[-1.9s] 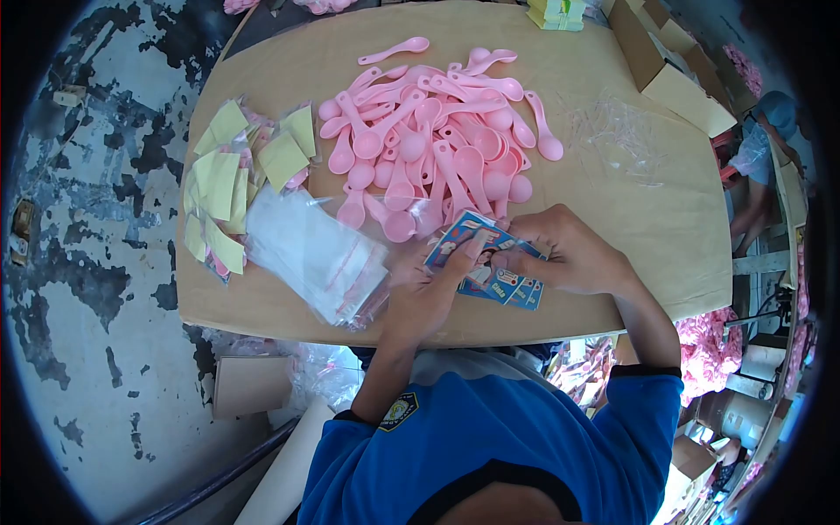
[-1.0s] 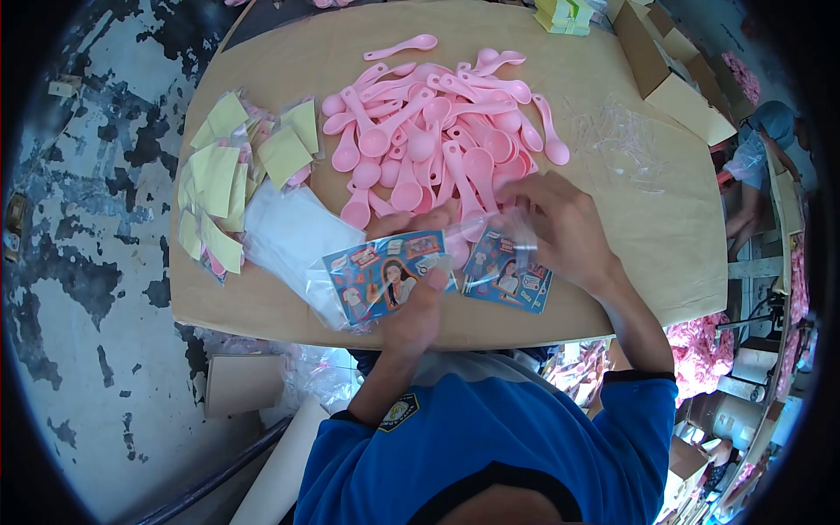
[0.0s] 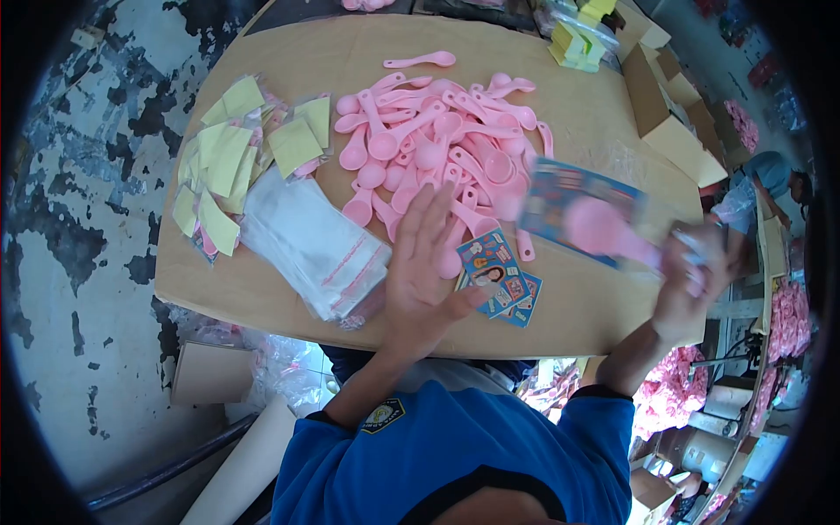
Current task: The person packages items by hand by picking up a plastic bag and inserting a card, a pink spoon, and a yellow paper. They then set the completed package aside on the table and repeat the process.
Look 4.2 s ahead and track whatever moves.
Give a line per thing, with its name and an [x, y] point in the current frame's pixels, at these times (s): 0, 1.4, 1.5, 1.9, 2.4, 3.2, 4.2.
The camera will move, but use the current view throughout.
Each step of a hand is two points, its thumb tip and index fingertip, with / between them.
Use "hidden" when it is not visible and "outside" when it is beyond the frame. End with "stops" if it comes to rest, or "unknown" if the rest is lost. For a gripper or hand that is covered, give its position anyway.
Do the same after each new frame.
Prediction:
blue picture card with yellow back: [581, 210] [506, 325] [506, 328] [476, 283] [480, 291] [479, 310] [181, 165]
clear plastic bag: [604, 223] [512, 298] [505, 305] [473, 266] [480, 282] [479, 305] [181, 170]
pink plastic spoon: [627, 241] [506, 285] [497, 288] [460, 243] [466, 247] hidden [209, 212]
left hand: [492, 297]/[436, 185] [505, 275]/[508, 241] [494, 271]/[500, 241] [445, 227]/[458, 217] [452, 242]/[464, 232] [447, 282]/[469, 276] [173, 188]/[153, 160]
right hand: [663, 252]/[672, 245] [539, 246]/[550, 237] [599, 247]/[609, 242] [641, 187]/[646, 176] [491, 265]/[480, 246] [528, 286]/[511, 286] [355, 236]/[361, 212]

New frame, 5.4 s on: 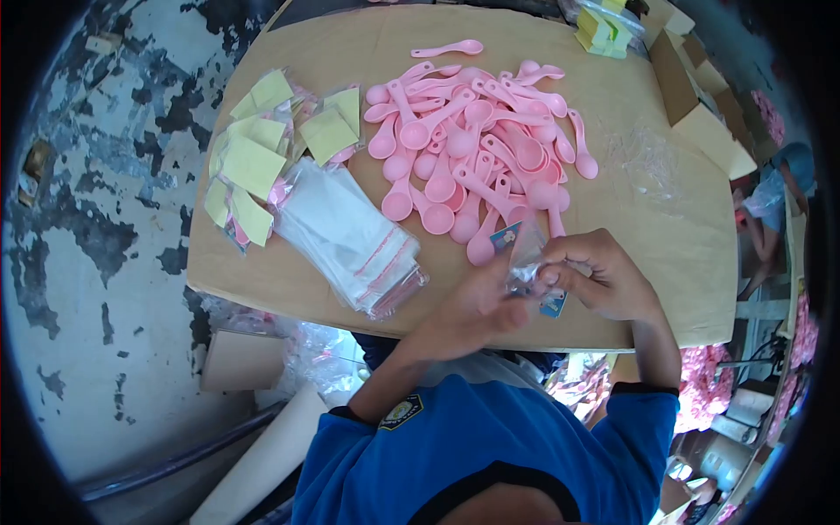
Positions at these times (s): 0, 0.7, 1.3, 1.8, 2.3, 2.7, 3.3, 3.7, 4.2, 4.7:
clear plastic bag: [525, 262] [435, 236] [446, 230] [458, 236] [481, 233] [500, 259] [465, 260] [437, 247] [449, 246] [564, 197]
blue picture card with yellow back: [509, 238] [526, 241] [528, 233] [521, 252] [508, 250] [516, 261] [427, 271] [410, 253] [418, 248] [532, 195]
pink plastic spoon: hidden hidden hidden hidden hidden hidden hidden [563, 136] [478, 236] [576, 210]
left hand: [523, 303]/[535, 245] [448, 225]/[451, 201] [456, 219]/[465, 194] [482, 234]/[493, 210] [528, 262]/[521, 206] [476, 263]/[480, 210] [474, 279]/[437, 224] [446, 253]/[405, 208] [447, 256]/[411, 197] [493, 272]/[407, 179]
right hand: [546, 275]/[537, 272] [536, 260]/[543, 224] [539, 237]/[525, 223] [528, 262]/[514, 252] [529, 262]/[511, 241] [526, 260]/[533, 260] [502, 169]/[516, 148] [556, 161]/[559, 161] [520, 281]/[512, 218] [631, 216]/[643, 198]

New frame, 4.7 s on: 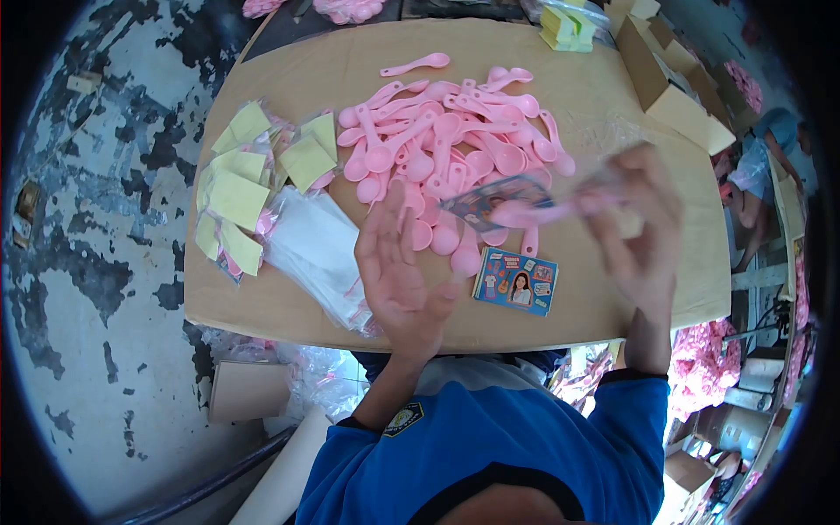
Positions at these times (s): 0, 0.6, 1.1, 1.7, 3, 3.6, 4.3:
clear plastic bag: [532, 199] [496, 273] [504, 280] [503, 274] [478, 282] [499, 284] [494, 298]
blue picture card with yellow back: [499, 202] [500, 312] [505, 308] [500, 299] [477, 298] [499, 289] [494, 303]
pink plastic spoon: [545, 210] [502, 279] hidden hidden [484, 254] [500, 249] [488, 255]
left hand: [471, 280]/[381, 199] [532, 309]/[547, 261] [492, 246]/[491, 204] [494, 259]/[495, 217] [461, 231]/[481, 217] [470, 260]/[486, 247] [489, 299]/[460, 291]
right hand: [600, 209]/[610, 189] [552, 239]/[544, 191] [533, 225]/[536, 210] [515, 231]/[517, 213] [507, 254]/[495, 241] [538, 250]/[518, 248] [545, 272]/[525, 275]

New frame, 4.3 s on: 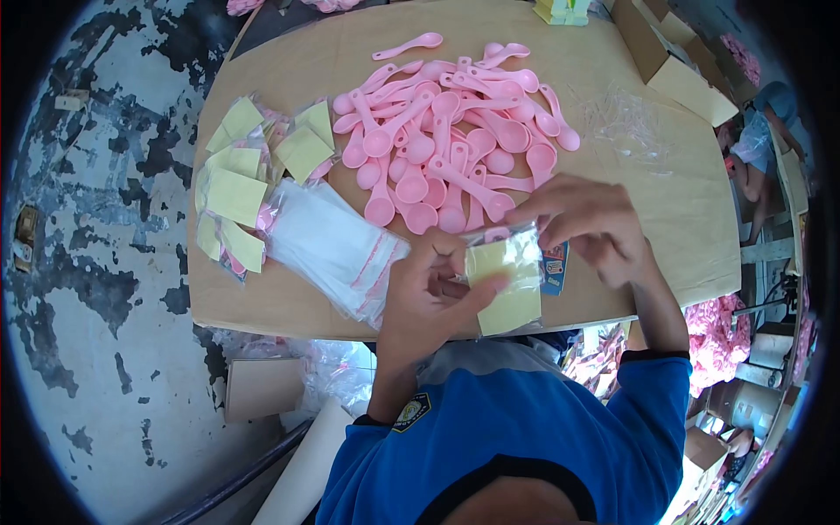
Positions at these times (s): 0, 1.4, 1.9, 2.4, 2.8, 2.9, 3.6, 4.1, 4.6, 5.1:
clear plastic bag: [505, 280] [237, 193] stops
blue picture card with yellow back: [505, 285] [233, 190] stops
pink plastic spoon: [496, 235] [261, 207] stops
clear plastic bag: hidden [372, 212] [551, 206] [484, 230] [447, 214] [440, 210] [461, 211] [508, 241] [442, 238] [431, 233]
blue picture card with yellow back: [554, 268] [554, 268] [554, 268] [554, 268] [530, 238] [531, 225] [508, 227] [487, 240] [391, 266] [385, 255]
pink plastic spoon: hidden hidden hidden [541, 171] [541, 171] [541, 171] [541, 171] [541, 171] [541, 171] [581, 171]
left hand: [500, 282]/[470, 275] [366, 320]/[352, 273] [507, 275]/[536, 246] [495, 227]/[503, 199] [452, 204]/[445, 179] [445, 202]/[443, 178] [483, 212]/[480, 190] [478, 236]/[490, 183] [468, 253]/[416, 210] [442, 249]/[400, 190]
right hand: [557, 250]/[538, 255] [411, 200]/[400, 194] [570, 212]/[557, 202] [554, 247]/[551, 232] [557, 243]/[553, 227] [556, 230]/[549, 213] [535, 227]/[520, 215] [527, 239]/[514, 228] [539, 203]/[562, 191] [593, 177]/[583, 172]

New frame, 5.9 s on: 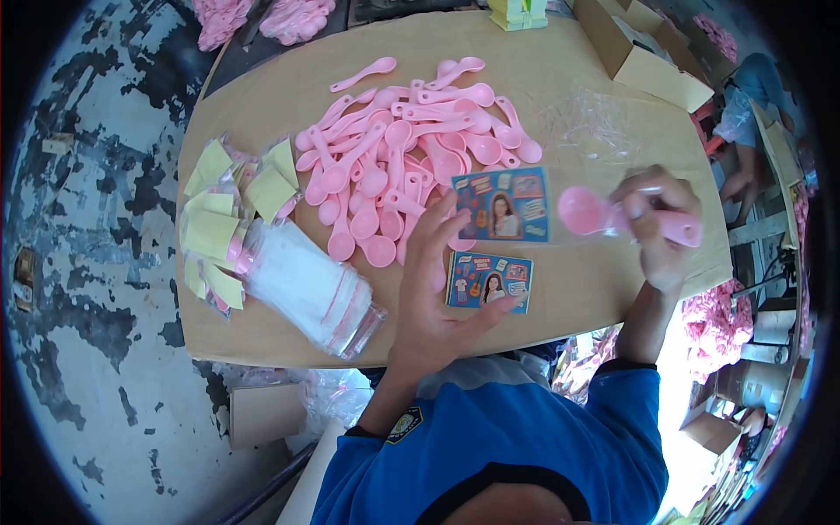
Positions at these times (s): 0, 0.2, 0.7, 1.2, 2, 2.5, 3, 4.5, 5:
clear plastic bag: [538, 207] [547, 249] [524, 255] [531, 263] [481, 286] [479, 301] [475, 304] [450, 264] [443, 277]
blue picture card with yellow back: [500, 205] [502, 253] [488, 252] [486, 281] [483, 320] [475, 334] [473, 337] [460, 305] [448, 316]
pink plastic spoon: [623, 218] [583, 245] [523, 254] [528, 250] [493, 276] [493, 287] [492, 291] [469, 257] [460, 267]
left hand: [507, 295]/[460, 208] [523, 280]/[503, 202] [488, 276]/[486, 208] [514, 290]/[510, 233] [463, 253]/[463, 223] [465, 273]/[463, 236] [460, 273]/[458, 231] [436, 248]/[433, 211] [435, 258]/[446, 234]
right hand: [618, 208]/[614, 203] [577, 234]/[575, 221] [557, 259]/[562, 230] [561, 227]/[569, 213] [482, 235]/[477, 216] [485, 246]/[474, 225] [488, 231]/[485, 216] [470, 256]/[466, 238] [461, 272]/[449, 256]

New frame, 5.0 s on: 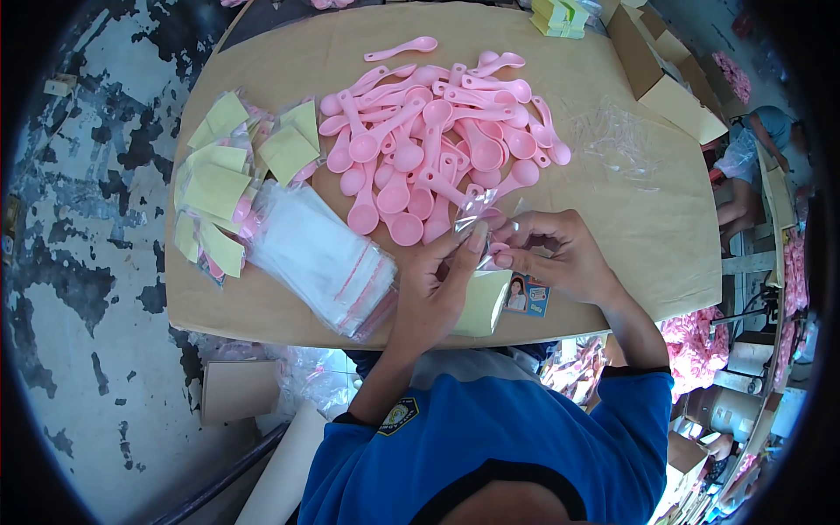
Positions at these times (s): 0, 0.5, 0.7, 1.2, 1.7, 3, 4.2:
clear plastic bag: [482, 262] [496, 288] [497, 300] [503, 307] [227, 313] hidden hidden
blue picture card with yellow back: [482, 303] [495, 300] [496, 311] [500, 320] [232, 324] hidden hidden
pink plastic spoon: [500, 255] [505, 260] [514, 269] [348, 268] [196, 264] hidden hidden
bunch of yellow spoon packages: [227, 167] [227, 167] [227, 167] [227, 167] [227, 167] [211, 124] [720, 384]
left hand: [478, 241]/[486, 219] [472, 259]/[489, 247] [469, 273]/[488, 270] [499, 301]/[472, 292] [190, 290]/[170, 280] [152, 116]/[153, 101] [705, 423]/[746, 377]
right hand: [502, 260]/[490, 241] [538, 261]/[514, 250] [550, 272]/[532, 276] [556, 275]/[544, 257] [435, 226]/[402, 210] [190, 139]/[184, 77] [712, 386]/[749, 372]

